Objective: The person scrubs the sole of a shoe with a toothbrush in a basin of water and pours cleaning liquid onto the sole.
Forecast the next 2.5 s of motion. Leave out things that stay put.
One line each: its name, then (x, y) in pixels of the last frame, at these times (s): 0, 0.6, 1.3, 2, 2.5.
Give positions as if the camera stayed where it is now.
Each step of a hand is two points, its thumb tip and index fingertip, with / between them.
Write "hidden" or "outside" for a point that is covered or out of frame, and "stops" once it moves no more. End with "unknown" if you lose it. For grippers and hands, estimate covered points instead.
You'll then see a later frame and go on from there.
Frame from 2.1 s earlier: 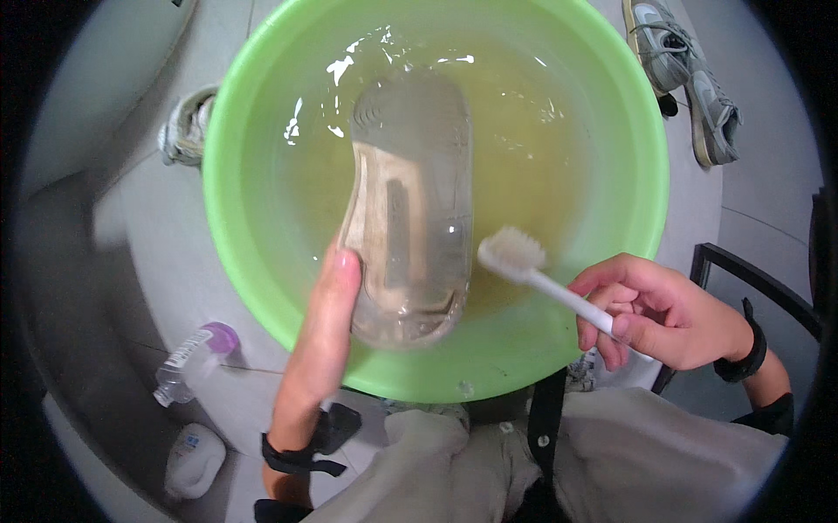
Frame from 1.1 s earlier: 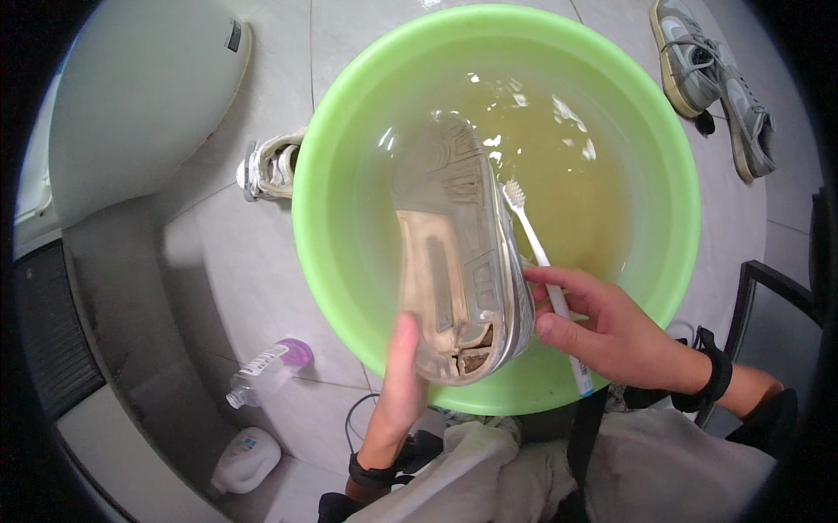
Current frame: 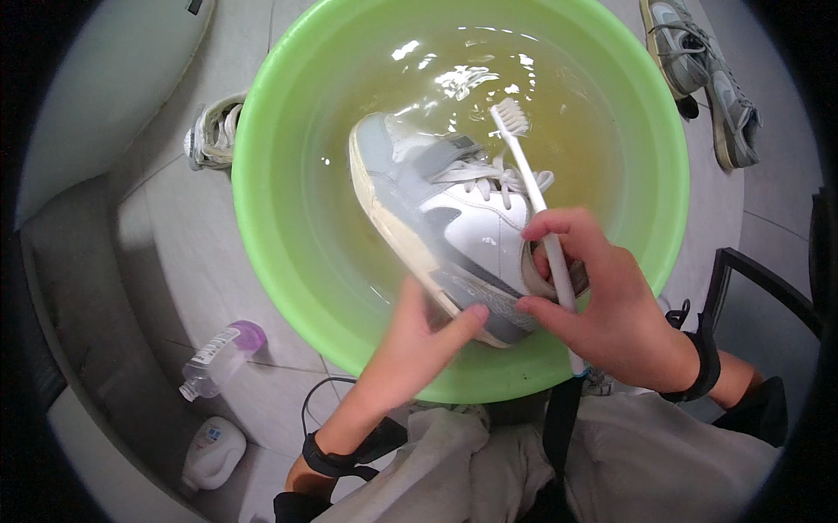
grey and white sneaker with tan sole: (448, 225) (483, 225) (460, 206) (413, 234) (385, 235)
white toothbrush: (542, 216) (576, 242) (533, 305) (545, 242) (599, 226)
left hand: (478, 307)/(446, 252) (459, 350)/(451, 295) (511, 327)/(437, 260) (405, 333)/(303, 234) (382, 276)/(244, 151)
right hand: (533, 302)/(535, 233) (553, 247)/(547, 207) (509, 257)/(486, 256) (527, 214)/(506, 195) (601, 221)/(561, 186)

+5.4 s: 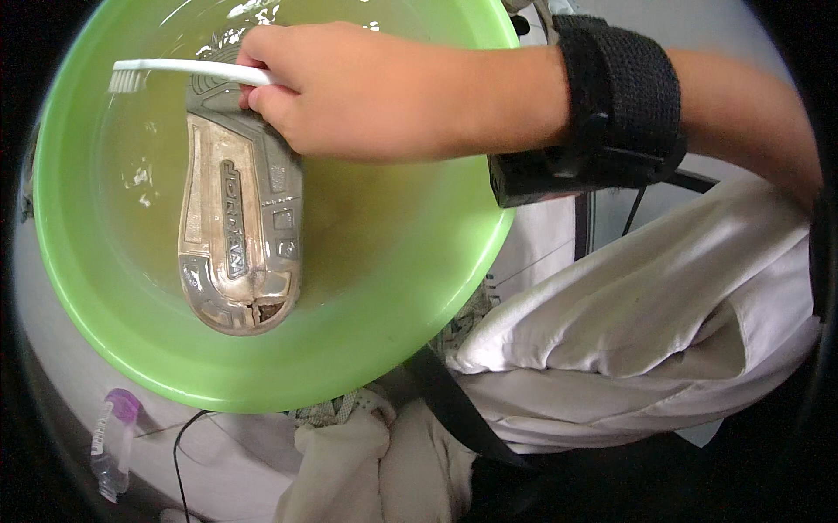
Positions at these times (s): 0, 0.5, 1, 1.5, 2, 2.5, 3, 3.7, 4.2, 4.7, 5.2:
grey and white sneaker with tan sole: (241, 196) (241, 191) (243, 185) (257, 175) (250, 194) (256, 179) (243, 167) (249, 174) (248, 165) (250, 172) (247, 176)
white toothbrush: (236, 73) (235, 68) (233, 66) (251, 58) (238, 81) (260, 90) (241, 98) (263, 84) (236, 88) stops
clear bottle of purple cleaning liquid: (114, 442) (114, 442) (114, 442) (114, 442) (114, 442) (114, 442) (106, 432) (70, 357) (95, 217) (100, 200) (111, 210)
right hand: (256, 103)/(263, 96) (250, 92)/(263, 89) (251, 95)/(264, 90) (269, 89)/(282, 83) (249, 113)/(261, 109) (304, 102)/(299, 105) (265, 108)/(261, 118) (261, 96)/(264, 112) (270, 85)/(266, 101) (266, 89)/(266, 103) (262, 88)/(262, 102)

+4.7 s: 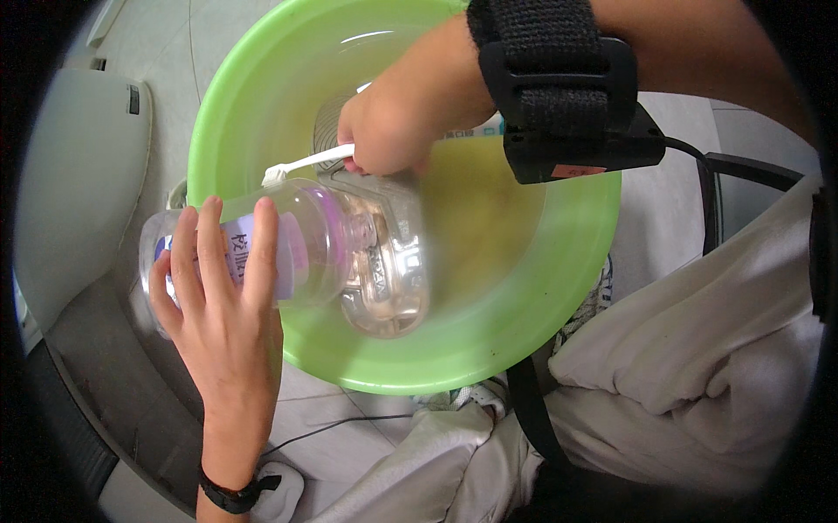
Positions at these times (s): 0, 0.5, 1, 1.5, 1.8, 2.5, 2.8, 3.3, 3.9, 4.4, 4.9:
grey and white sneaker with tan sole: (377, 220) (376, 221) (380, 220) (382, 217) (383, 217) (373, 216) (379, 213) (382, 214) (370, 205) (385, 201) (409, 197)
white toothbrush: (347, 152) (345, 150) (340, 143) (338, 143) (338, 144) (362, 156) (374, 151) (374, 148) (355, 146) (446, 175) (474, 250)
clear bottle of purple cleaning liquid: (255, 251) (266, 253) (250, 248) (256, 248) (263, 254) (230, 401) (205, 436) (269, 399) (261, 397) stops
left hand: (233, 273)/(258, 207) (243, 302)/(253, 212) (251, 261)/(265, 211) (251, 263)/(272, 208) (253, 271)/(268, 226) (252, 417)/(175, 358) (244, 441)/(184, 432) (286, 402)/(272, 409) (444, 283)/(328, 233) (423, 307)/(331, 249) (431, 305)/(345, 241)
right hand: (371, 156)/(380, 158) (368, 154)/(377, 157) (368, 150)/(375, 152) (366, 152)/(375, 152) (368, 156)/(377, 155) (370, 171)/(378, 177) (383, 161)/(382, 171) (386, 160)/(385, 171) (382, 155)/(372, 150) (541, 188)/(458, 141) (549, 254)/(490, 216)

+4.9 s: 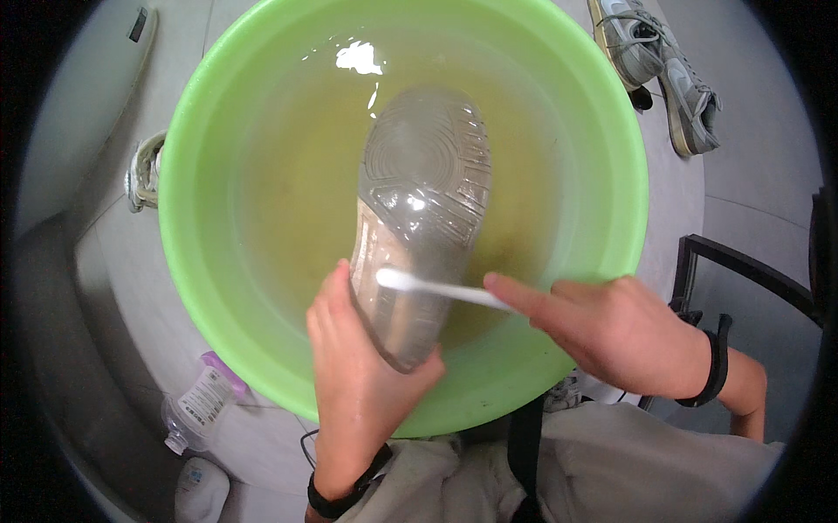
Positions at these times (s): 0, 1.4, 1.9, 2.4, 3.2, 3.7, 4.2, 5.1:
grey and white sneaker with tan sole: (419, 225) (419, 232) (428, 234) (430, 239) (408, 228) (410, 231) (424, 235) (430, 243)
white toothbrush: (482, 298) (475, 316) (513, 217) (474, 316) (466, 233) (459, 337) (480, 247) (497, 228)
left hand: (417, 343)/(339, 260) (420, 349)/(339, 275) (420, 357)/(345, 273) (417, 354)/(347, 272) (428, 325)/(328, 255) (434, 343)/(344, 276) (434, 350)/(353, 284) (424, 363)/(346, 289)
right hand: (554, 314)/(508, 268) (541, 332)/(490, 299) (570, 291)/(533, 245) (540, 316)/(494, 278) (509, 275)/(465, 236) (522, 333)/(473, 293) (550, 309)/(495, 266) (575, 265)/(510, 221)

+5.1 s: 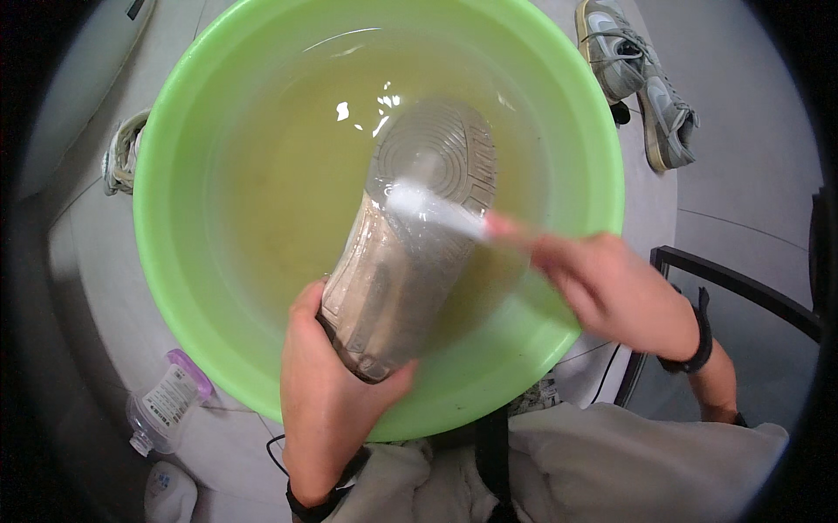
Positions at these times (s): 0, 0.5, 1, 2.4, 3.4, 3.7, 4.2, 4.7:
grey and white sneaker with tan sole: (409, 239) (412, 237) (408, 231) (424, 251) stops
white toothbrush: (478, 226) (484, 215) (498, 245) (568, 108) (489, 266) (468, 294) (522, 231) (501, 297)
left hand: (397, 363)/(320, 281) (391, 365)/(323, 265) (393, 359)/(323, 268) (379, 189)/(415, 199) unknown
right hand: (555, 267)/(493, 218) (558, 275)/(507, 227) (545, 298)/(503, 253) (520, 155)/(532, 129) (562, 334)/(512, 289) (553, 344)/(489, 313) (578, 310)/(541, 254) (583, 329)/(528, 296)

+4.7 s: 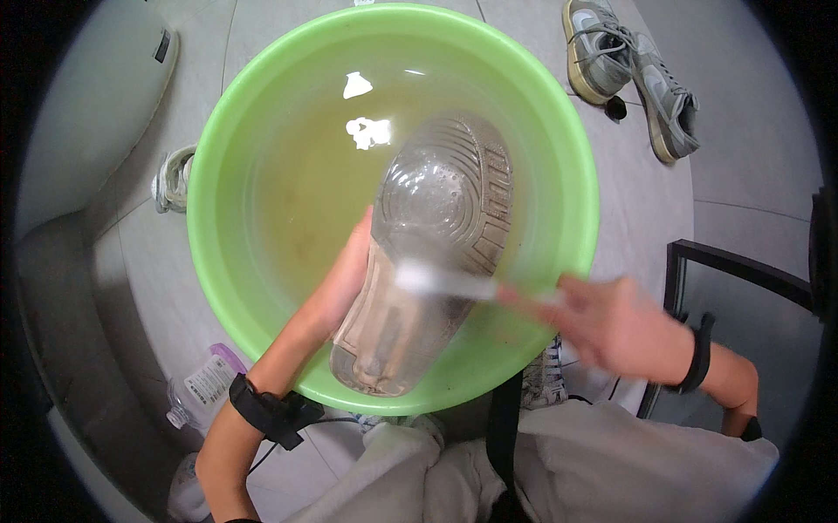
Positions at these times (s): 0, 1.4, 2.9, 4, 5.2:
grey and white sneaker with tan sole: (423, 255) (427, 249) (434, 252) (439, 253) (443, 255)
white toothbrush: (487, 289) (508, 265) (508, 319) (527, 324) (501, 237)
right hand: (571, 319)/(506, 286) (581, 311)/(521, 275) (569, 335)/(525, 301) (597, 339)/(529, 320) (592, 282)/(518, 245)

